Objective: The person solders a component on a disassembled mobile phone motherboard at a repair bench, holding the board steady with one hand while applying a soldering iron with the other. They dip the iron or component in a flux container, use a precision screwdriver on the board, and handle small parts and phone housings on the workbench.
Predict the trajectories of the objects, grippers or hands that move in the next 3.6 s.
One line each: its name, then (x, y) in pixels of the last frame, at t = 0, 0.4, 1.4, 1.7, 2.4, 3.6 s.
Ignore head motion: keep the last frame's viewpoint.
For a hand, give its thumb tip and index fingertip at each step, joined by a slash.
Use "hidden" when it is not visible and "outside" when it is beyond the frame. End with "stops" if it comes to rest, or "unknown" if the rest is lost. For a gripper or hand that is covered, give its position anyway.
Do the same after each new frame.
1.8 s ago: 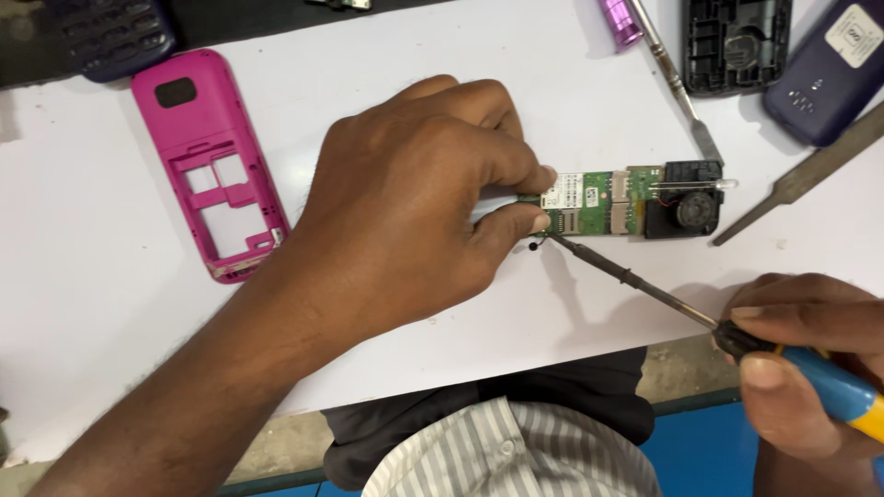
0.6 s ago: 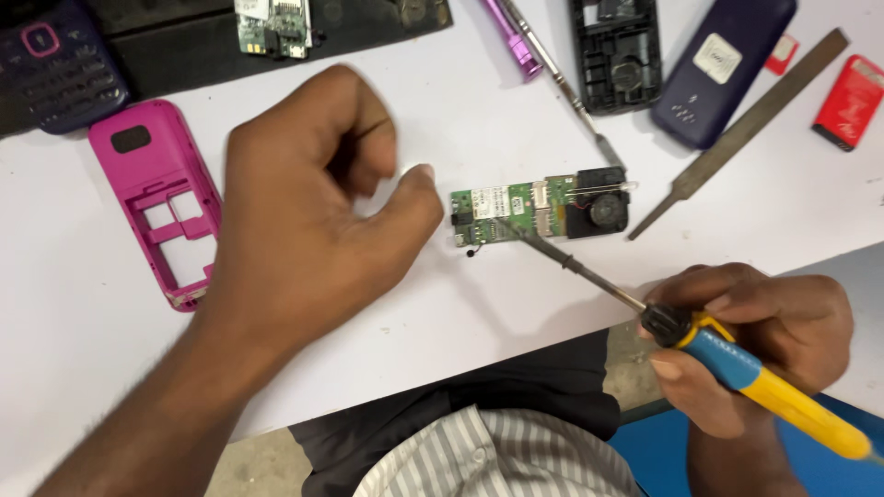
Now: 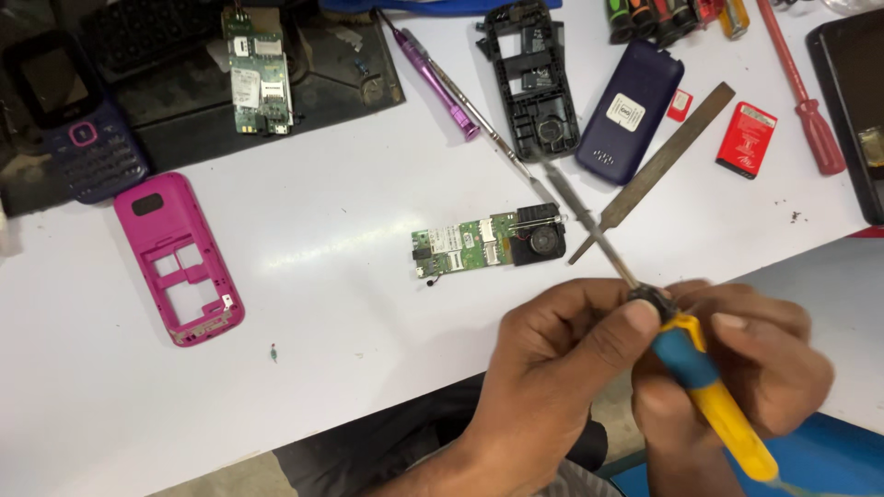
blue and yellow soldering iron: (655, 309) (649, 289) (602, 305) (570, 316) (691, 251) (639, 187)
left hand: (636, 315)/(656, 311) (644, 291)/(679, 289) (596, 310)/(605, 301) (591, 325)/(555, 328) (430, 355)/(416, 341) (359, 139)/(345, 136)
right hand: (661, 387)/(723, 325) (664, 344)/(660, 331) (593, 373)/(652, 275) (569, 352)/(626, 299) (727, 283)/(701, 264) (667, 199)/(666, 196)

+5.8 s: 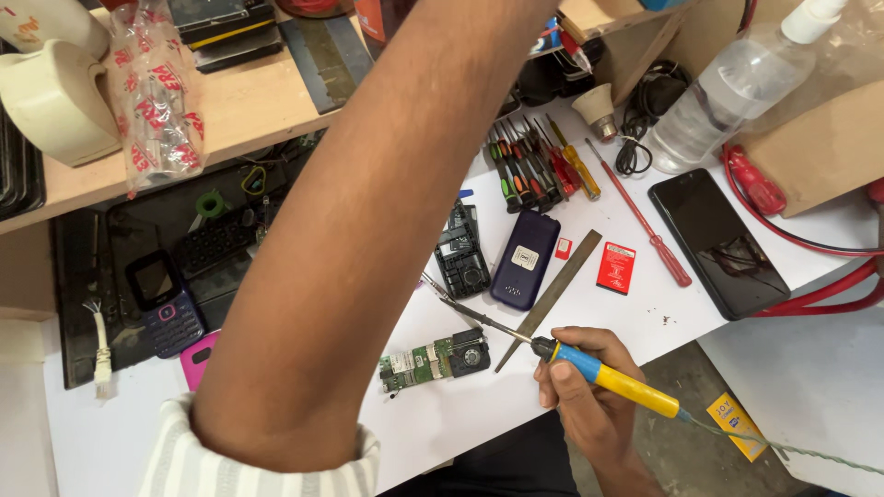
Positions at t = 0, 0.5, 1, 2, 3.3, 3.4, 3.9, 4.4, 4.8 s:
blue and yellow soldering iron: (548, 349) (554, 347) (555, 340) (568, 309) (564, 310) (564, 310) (563, 314) (569, 315) (582, 319)
round container of amber flux: hidden (608, 57) (342, 327) stops
purple precision screwdriver: (393, 244) (393, 244) (393, 244) hidden (276, 330) (277, 330) (279, 346) (372, 403) (358, 435)
right hand: (562, 365)/(560, 336) (569, 361)/(567, 334) (572, 349)/(574, 331) (581, 323)/(591, 312) (572, 326)/(586, 312) (570, 326)/(584, 313) (570, 328)/(587, 316) (576, 330)/(591, 316) (592, 340)/(595, 320)

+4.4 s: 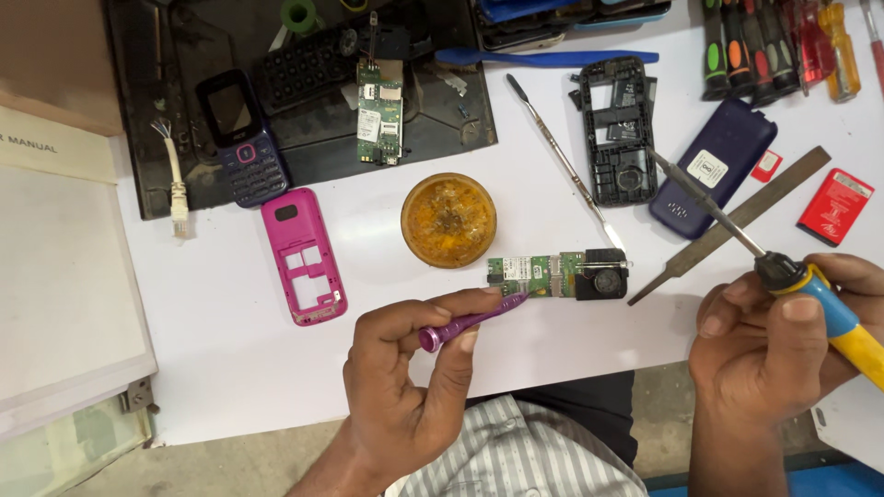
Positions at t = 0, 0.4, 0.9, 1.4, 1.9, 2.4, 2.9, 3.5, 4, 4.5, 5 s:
purple precision screwdriver: (478, 318) (456, 343) (467, 366) (482, 362) (474, 368) (473, 369) (476, 384) (324, 279) (312, 289) (351, 279) (377, 264)
left hand: (467, 337)/(436, 315) (439, 371)/(411, 357) (453, 395)/(429, 408) (465, 398)/(448, 429) (459, 400)/(441, 414) (465, 402)/(436, 408) (465, 418)/(440, 420) (284, 286)/(259, 295) (263, 299)/(239, 310) (331, 290)/(286, 278) (371, 275)/(334, 257)
right hand: (794, 297)/(812, 281) (800, 311)/(805, 285) (802, 315)/(784, 299) (801, 309)/(792, 284) (798, 311)/(794, 286) (797, 310)/(795, 289) stops

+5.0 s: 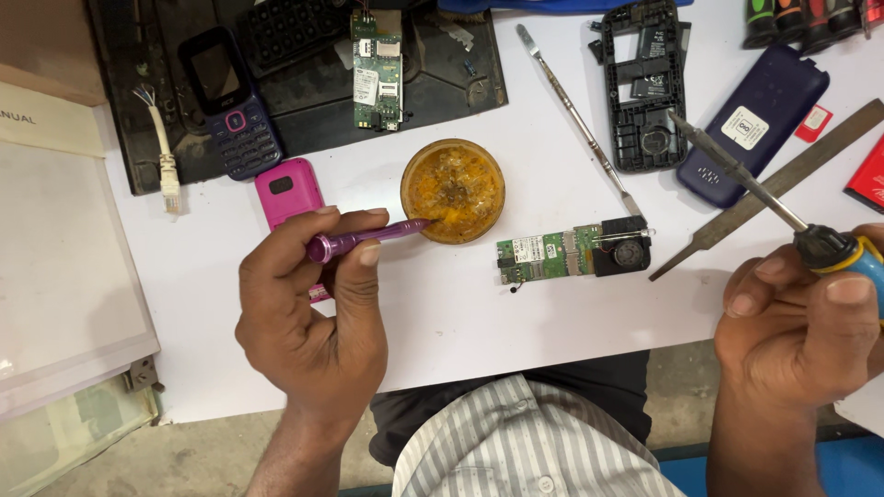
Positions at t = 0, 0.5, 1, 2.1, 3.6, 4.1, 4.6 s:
blue and yellow soldering iron: (823, 248) (822, 250) (823, 251) (832, 256) (688, 374) (668, 369) (665, 367)
purple precision screwdriver: (373, 235) (366, 233) (363, 269) (479, 352) (481, 360) (477, 361) (439, 360)
left hand: (366, 246)/(324, 227) (351, 245)/(309, 222) (328, 289)/(285, 274) (460, 389)/(437, 395) (443, 407)/(434, 446) (439, 408)/(426, 443) (412, 411)/(394, 419)
right hand: (839, 282)/(833, 259) (832, 280)/(835, 259) (837, 283)/(834, 259) (845, 298)/(814, 291) (707, 390)/(739, 351) (688, 384)/(713, 345) (683, 380)/(710, 346)

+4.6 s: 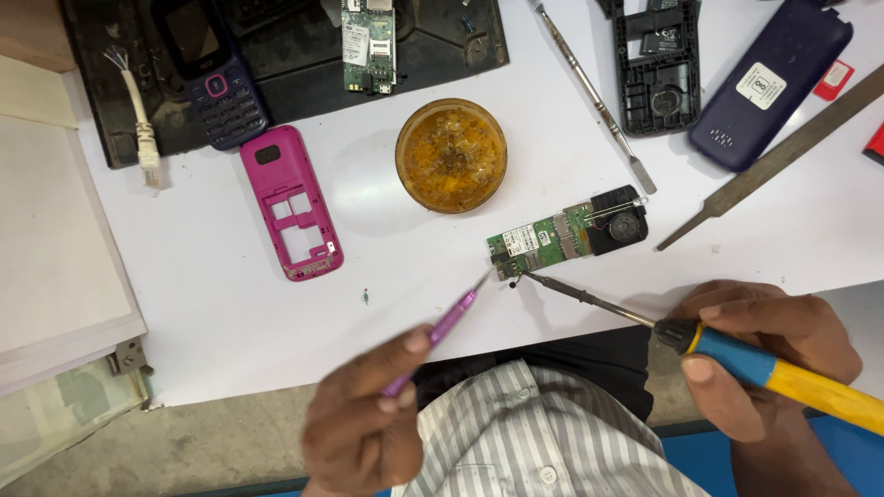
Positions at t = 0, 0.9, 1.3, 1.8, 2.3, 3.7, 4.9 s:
blue and yellow soldering iron: (677, 334) (682, 328) (705, 329) (776, 295) (762, 301) (704, 323) (702, 336)
green phone motherboard with black speaker: (566, 235) (566, 235) (566, 235) (604, 212) (608, 217) stops
purple precision screwdriver: (441, 330) (391, 103) (388, 139) stops
left hand: (412, 384)/(394, 392) (346, 94)/(330, 100) (454, 249)/(425, 220) (529, 270)/(532, 230) (545, 266)/(536, 257) (538, 262)/(532, 258) (538, 262)/(528, 255)
right hand: (696, 346)/(725, 310) (700, 333)/(729, 301) (723, 332)/(744, 298) (801, 309)/(796, 276) (784, 314)/(783, 289) (716, 346)/(729, 303) (697, 298)/(682, 329)

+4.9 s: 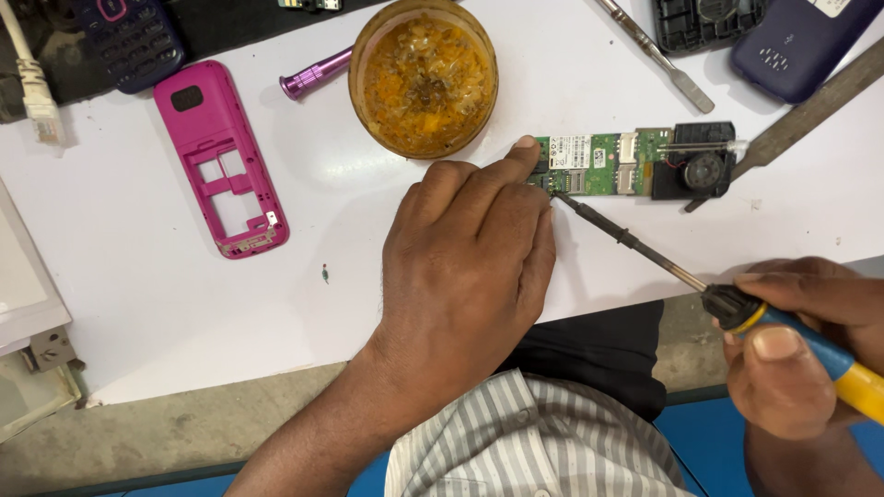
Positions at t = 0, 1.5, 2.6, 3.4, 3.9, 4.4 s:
blue and yellow soldering iron: (732, 306) (793, 267) (773, 275) (812, 237) (822, 210) (848, 120)
green phone motherboard with black speaker: (627, 163) (621, 168) (618, 158) (614, 129) stops
left hand: (541, 217)/(528, 208) (514, 211)/(536, 171) (522, 211)/(537, 175) (536, 212)/(544, 168) (531, 204)/(542, 167) (536, 216)/(545, 176)
right hand: (728, 263)/(706, 300) (836, 257)/(788, 253) (808, 281)/(784, 249) (874, 215)/(829, 238) (876, 178)/(830, 193) (871, 76)/(838, 101)

